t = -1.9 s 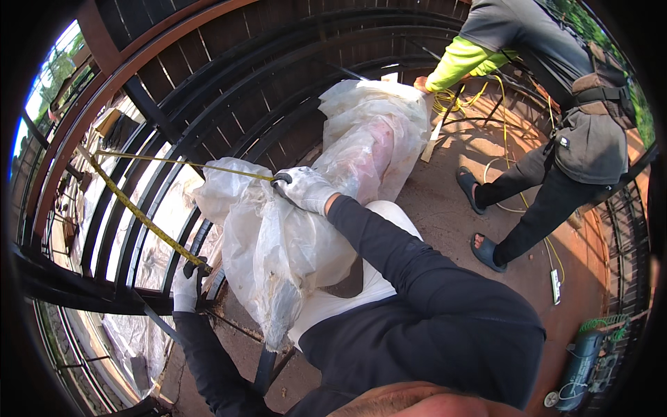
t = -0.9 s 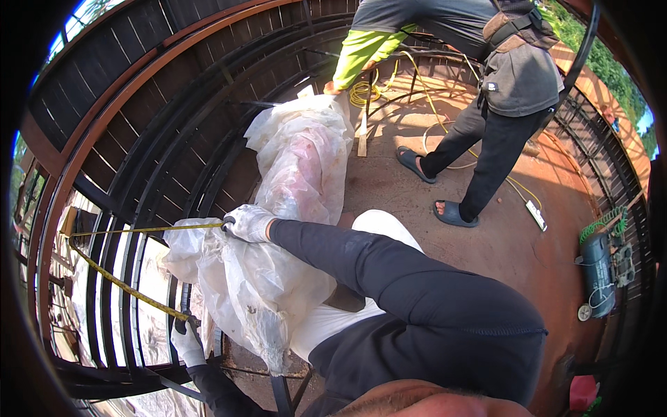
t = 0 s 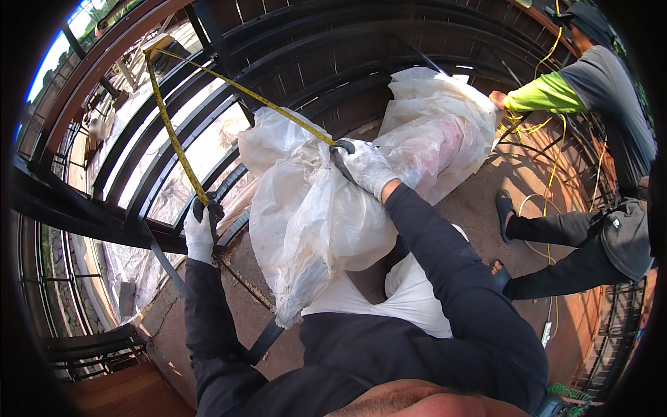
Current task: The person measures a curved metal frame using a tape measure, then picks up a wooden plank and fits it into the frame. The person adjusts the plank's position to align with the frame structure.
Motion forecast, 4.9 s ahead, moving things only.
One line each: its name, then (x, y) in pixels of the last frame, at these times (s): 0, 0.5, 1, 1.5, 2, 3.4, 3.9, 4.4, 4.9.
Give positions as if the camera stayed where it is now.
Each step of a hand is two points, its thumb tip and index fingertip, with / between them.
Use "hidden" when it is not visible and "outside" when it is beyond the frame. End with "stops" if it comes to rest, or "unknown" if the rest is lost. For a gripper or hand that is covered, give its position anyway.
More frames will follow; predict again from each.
left hand: (207, 207)/(211, 197) (206, 204)/(207, 197) (205, 205)/(207, 198) (217, 209)/(219, 204) (210, 210)/(217, 202) (234, 220)/(234, 217) (235, 215)/(232, 212) (229, 212)/(230, 205) (228, 211)/(231, 204)

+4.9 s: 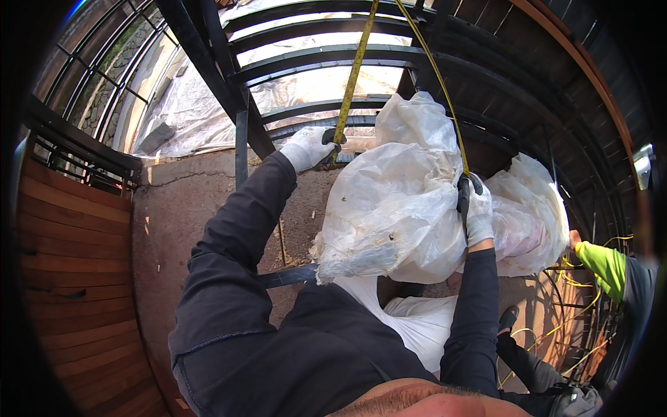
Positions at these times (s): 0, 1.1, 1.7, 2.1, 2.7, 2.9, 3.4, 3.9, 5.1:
yellow tape measure: (465, 186) (466, 186) (464, 185) (462, 186) (460, 181) (484, 191) (469, 177) (355, 129) (509, 200)
left hand: (333, 144)/(338, 140) (336, 144)/(337, 141) (330, 136)/(328, 138) (323, 131)/(325, 126) (308, 111)/(307, 109) (315, 113)/(310, 103) (392, 170)/(409, 160) (376, 178)/(371, 173) (369, 212)/(373, 200)
right hand: (467, 179)/(465, 176) (466, 180)/(465, 176) (464, 180)/(463, 175) (463, 181)/(461, 176) (461, 180)/(460, 172) (488, 180)/(482, 169) (471, 171)/(471, 167) (354, 126)/(360, 125) (512, 200)/(510, 195)

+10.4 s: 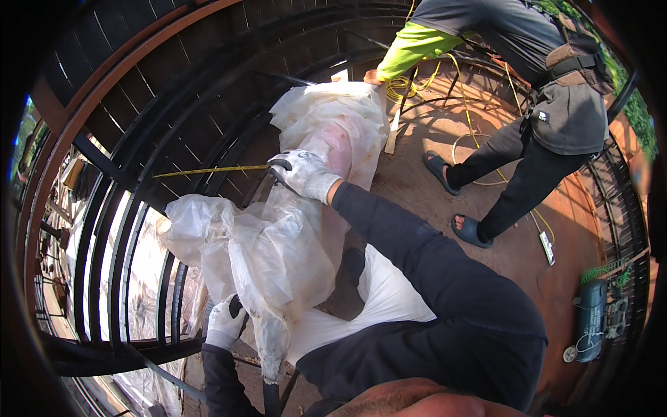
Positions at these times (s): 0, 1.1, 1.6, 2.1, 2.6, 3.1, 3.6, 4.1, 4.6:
yellow tape measure: (275, 168) (282, 168) (282, 165) (283, 165) (284, 165) (281, 177) (243, 233) (344, 259) (507, 374)
left hand: (245, 309)/(240, 300) (247, 311)/(243, 301) (245, 308)/(243, 297) (243, 308)/(243, 298) (240, 304)/(239, 295) (192, 293)/(193, 284) (159, 309)/(155, 304) (277, 327)/(283, 329) (514, 277)/(499, 288)
right hand: (276, 168)/(274, 165) (279, 169)/(275, 166) (279, 166)/(275, 163) (277, 166)/(275, 162) (278, 165)/(276, 163) (272, 175)/(263, 178) (249, 225)/(246, 224) (372, 227)/(362, 239) (551, 359)/(552, 363)

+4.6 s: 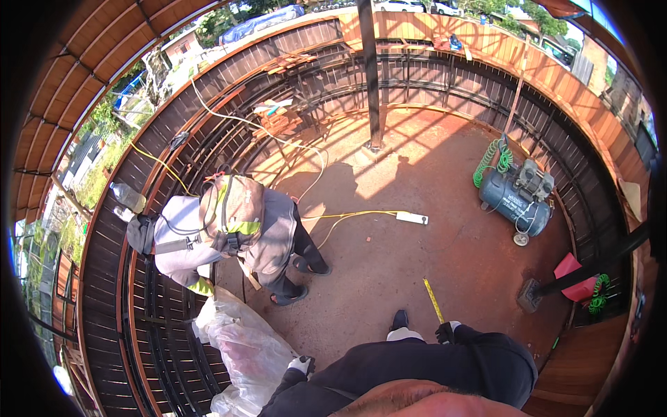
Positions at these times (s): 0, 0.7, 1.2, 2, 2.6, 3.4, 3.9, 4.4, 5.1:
yellow tape measure: (444, 332) (454, 265) (462, 153) (450, 55) (459, 63) (459, 63) (459, 63) hidden hidden
longer orange-brown wooden plank: hidden hidden hidden (436, 43) (436, 43) (436, 41) (406, 29) (396, 43) (448, 148)
shorter reddish wooden plank: hidden hidden hidden hidden hidden hidden (421, 37) (402, 59) (385, 124)
left hand: (314, 357)/(314, 363) (356, 234)/(356, 239) (378, 151)/(378, 156) (379, 76)/(376, 76) (414, 47)/(415, 48) (434, 41)/(437, 45) (413, 28)/(413, 30) (413, 50)/(402, 51) (447, 138)/(453, 145)
right hand: (438, 329)/(440, 331) (452, 236)/(449, 240) (459, 186)/(457, 190) (435, 36)/(440, 35) (433, 41)/(439, 42) (436, 46)/(439, 41) (415, 33)/(412, 30) (404, 60)/(394, 57) (395, 127)/(387, 133)

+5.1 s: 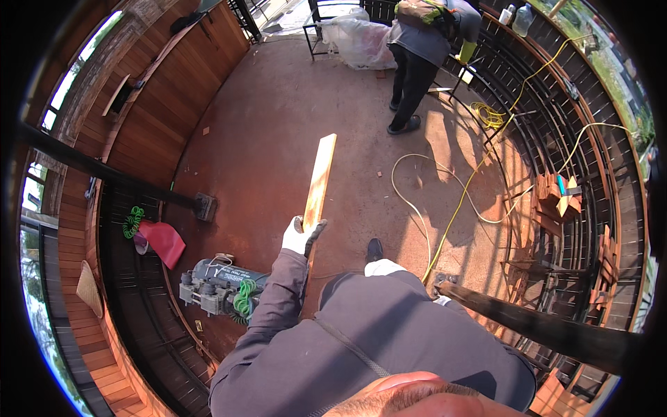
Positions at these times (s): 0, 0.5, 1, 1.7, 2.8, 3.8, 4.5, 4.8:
longer orange-brown wooden plank: (315, 203) (246, 123) (267, 13) outside outside stops
shorter reddish wooden plank: (436, 256) (397, 154) (359, 115) (320, 13) (328, 12) stops
left hand: (321, 224)/(309, 221) (246, 123)/(243, 136) (268, 18)/(268, 19) outside outside stops
right hand: (425, 304)/(431, 297) (389, 155)/(399, 154) (352, 117)/(360, 124) (310, 21)/(323, 16) (323, 20)/(331, 14) stops

